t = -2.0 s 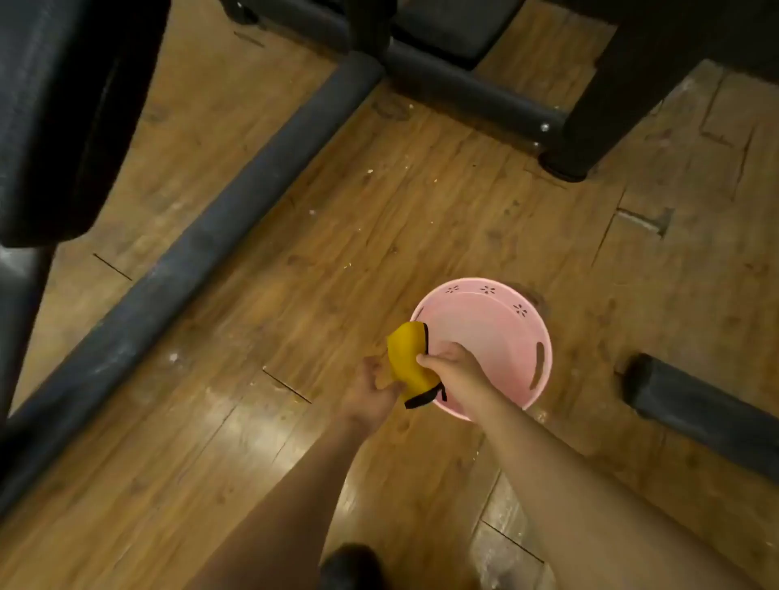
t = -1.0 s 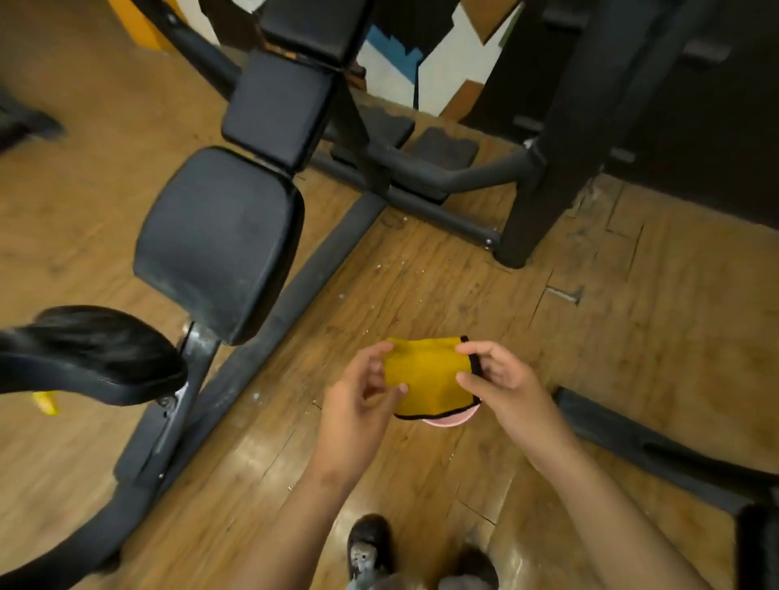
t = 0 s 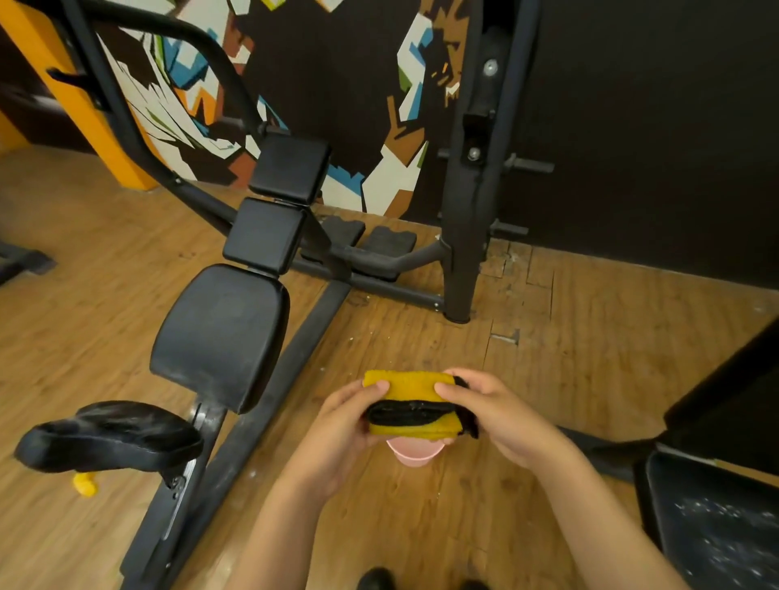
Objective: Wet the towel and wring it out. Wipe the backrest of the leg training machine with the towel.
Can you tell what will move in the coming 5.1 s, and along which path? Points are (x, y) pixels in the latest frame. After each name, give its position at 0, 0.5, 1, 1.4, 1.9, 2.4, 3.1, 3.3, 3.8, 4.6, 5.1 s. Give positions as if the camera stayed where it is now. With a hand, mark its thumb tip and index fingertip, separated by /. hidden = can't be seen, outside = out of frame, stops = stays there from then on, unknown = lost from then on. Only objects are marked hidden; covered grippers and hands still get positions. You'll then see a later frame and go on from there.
yellow towel with black trim: (414, 404) (415, 381) (431, 357) (448, 378) (404, 431) (353, 554) outside outside outside outside outside
left hand: (397, 384)/(400, 388) (412, 380)/(404, 384) (446, 388)/(448, 362) (398, 395)/(403, 371) (207, 527)/(204, 505) outside outside unknown
right hand: (430, 385)/(426, 395) (413, 377)/(433, 382) (434, 339)/(422, 354) (452, 350)/(446, 360) (386, 428)/(396, 417) (337, 566)/(346, 546) outside outside outside outside outside

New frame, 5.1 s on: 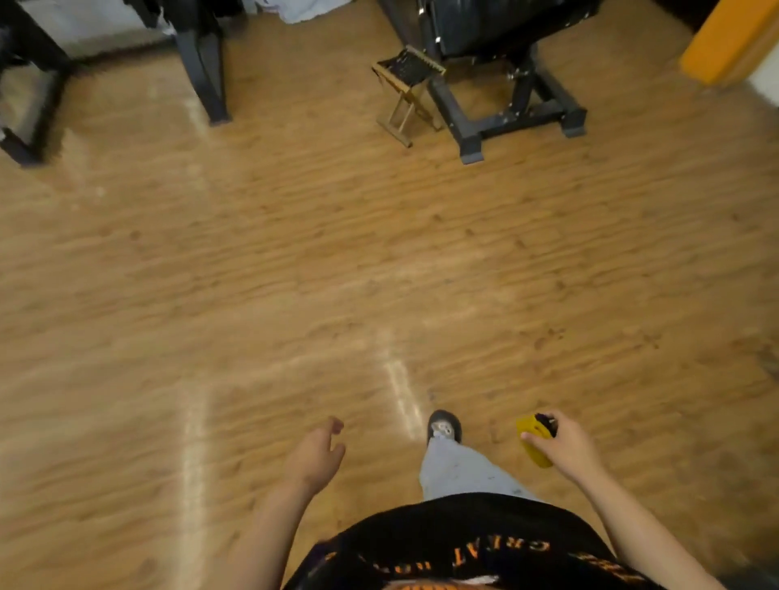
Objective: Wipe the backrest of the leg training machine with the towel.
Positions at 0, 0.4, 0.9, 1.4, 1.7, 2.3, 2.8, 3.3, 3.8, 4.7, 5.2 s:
yellow towel with black trim: (537, 437) (479, 243) (425, 133) (409, 59) (410, 39) outside outside outside outside outside outside
left hand: (342, 440)/(341, 423) (348, 250)/(349, 244) (299, 129)/(301, 129) (300, 56)/(301, 59) (314, 45)/(317, 47) outside outside outside outside outside outside
right hand: (518, 434)/(534, 424) (465, 241)/(480, 236) (414, 128)/(429, 131) (400, 55)/(412, 58) (403, 38)/(414, 37) outside outside outside outside outside outside

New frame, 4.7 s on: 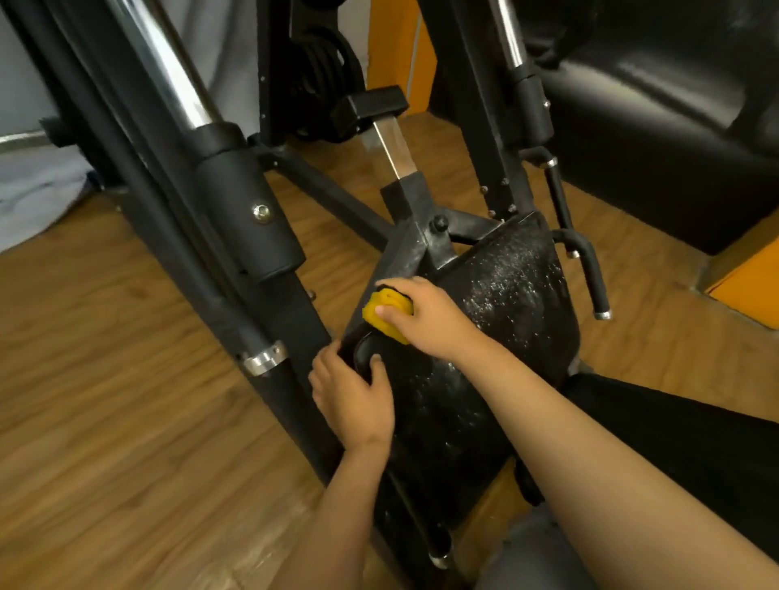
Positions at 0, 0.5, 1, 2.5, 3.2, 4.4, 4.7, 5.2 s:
yellow towel with black trim: (388, 311) (344, 326) (338, 392) (384, 298) (400, 289) (494, 225) (490, 229) (488, 227)
left hand: (373, 356)/(337, 345) (372, 370)/(348, 364) (378, 400)/(329, 397) (371, 357)/(340, 352) (386, 338)/(359, 317) (481, 255)/(477, 244) (484, 251)/(475, 252) (480, 253)/(478, 252)
right hand: (378, 309)/(378, 281) (332, 323)/(339, 304) (330, 392)/(321, 370) (371, 301)/(378, 288) (387, 291)/(391, 279) (481, 220)/(492, 216) (476, 229)/(504, 217) (476, 230)/(493, 219)

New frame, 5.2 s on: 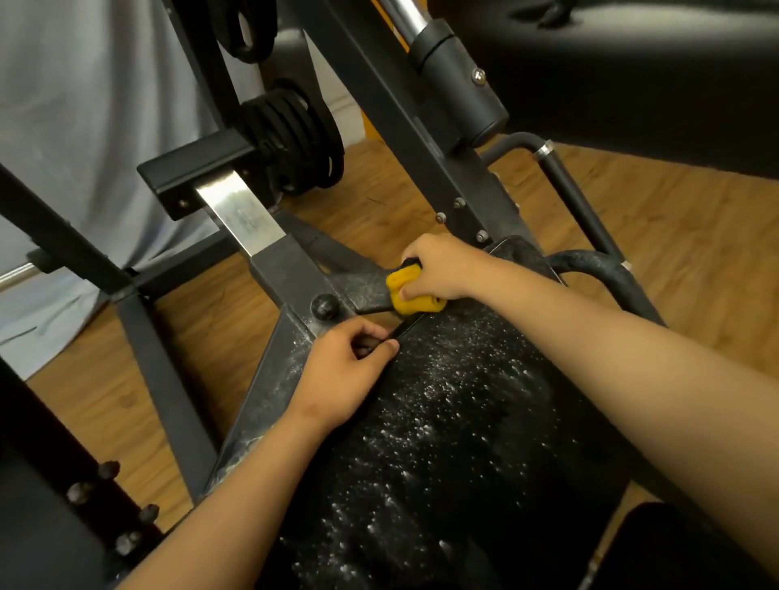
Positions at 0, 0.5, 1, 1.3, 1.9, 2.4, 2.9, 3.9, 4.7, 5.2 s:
yellow towel with black trim: (413, 290) (492, 224) (542, 240) (545, 241) (517, 258) (541, 276) (579, 288) (555, 305) (553, 275) (607, 351)
left hand: (394, 340)/(391, 340) (394, 339)/(392, 339) (396, 337)/(394, 339) (400, 336)/(392, 339) (402, 332)/(391, 333) (404, 330)/(393, 332) (405, 328)/(392, 332) (406, 328)/(392, 331) (412, 328)/(393, 331) (422, 332)/(395, 330)
right hand: (399, 297)/(414, 277) (477, 227)/(486, 206) (530, 237)/(539, 220) (536, 237)/(541, 215) (512, 255)/(524, 228) (536, 269)/(553, 251) (568, 277)/(591, 270) (552, 292)/(562, 282) (550, 264)/(568, 247) (610, 339)/(631, 324)

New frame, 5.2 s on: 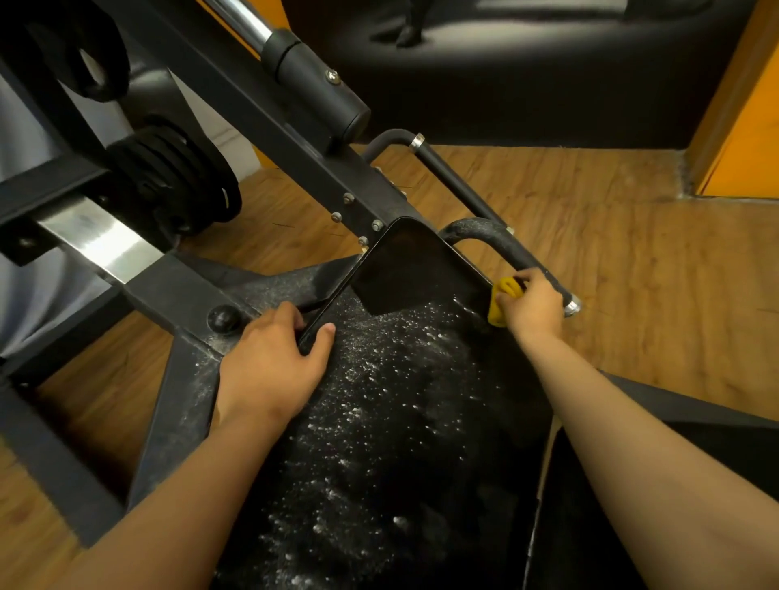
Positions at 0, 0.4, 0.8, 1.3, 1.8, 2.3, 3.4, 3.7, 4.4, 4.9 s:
yellow towel with black trim: (505, 300) (498, 303) (420, 271) (423, 259) (453, 283) (570, 361) (505, 368) (506, 345) (452, 339) (440, 308)
right hand: (504, 289)/(517, 272) (490, 298)/(504, 280) (412, 264)/(428, 239) (416, 249)/(432, 230) (444, 275)/(455, 252) (571, 351)/(580, 345) (497, 362)/(499, 343) (504, 333)/(510, 314) (444, 335)/(443, 310) (429, 301)/(434, 281)

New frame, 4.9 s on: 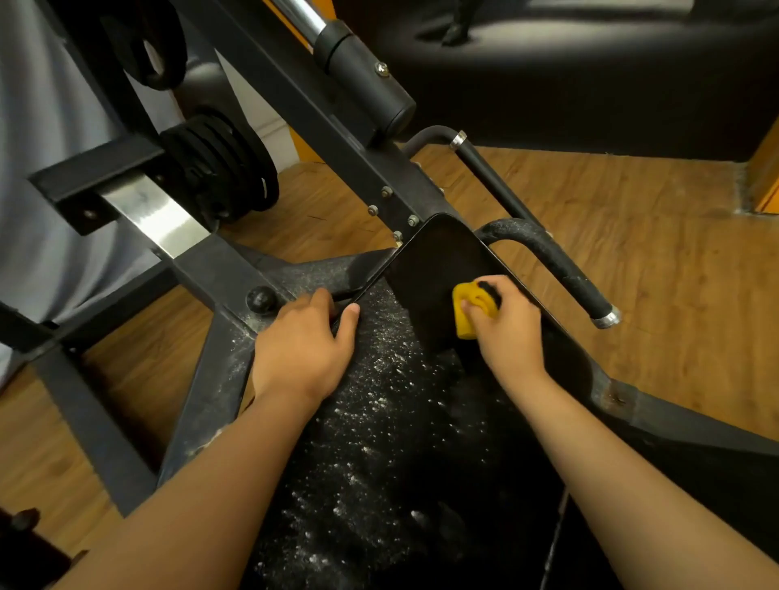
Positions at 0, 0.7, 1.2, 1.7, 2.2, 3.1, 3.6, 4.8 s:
yellow towel with black trim: (473, 308) (477, 359) (478, 383) (561, 417) (598, 398) (553, 461) (507, 463) (514, 442)
left hand: (353, 301)/(332, 318) (352, 299)/(335, 318) (361, 302)/(334, 317) (360, 301)/(332, 316) (361, 302)/(332, 317) (361, 302)/(332, 319) (360, 302)/(332, 317) (358, 300)/(329, 298)
right hand: (462, 299)/(469, 279) (470, 345)/(490, 341) (471, 369)/(492, 362) (547, 407)/(565, 396) (600, 387)/(618, 376) (538, 459)/(552, 435) (492, 446)/(506, 431) (508, 418)/(518, 411)

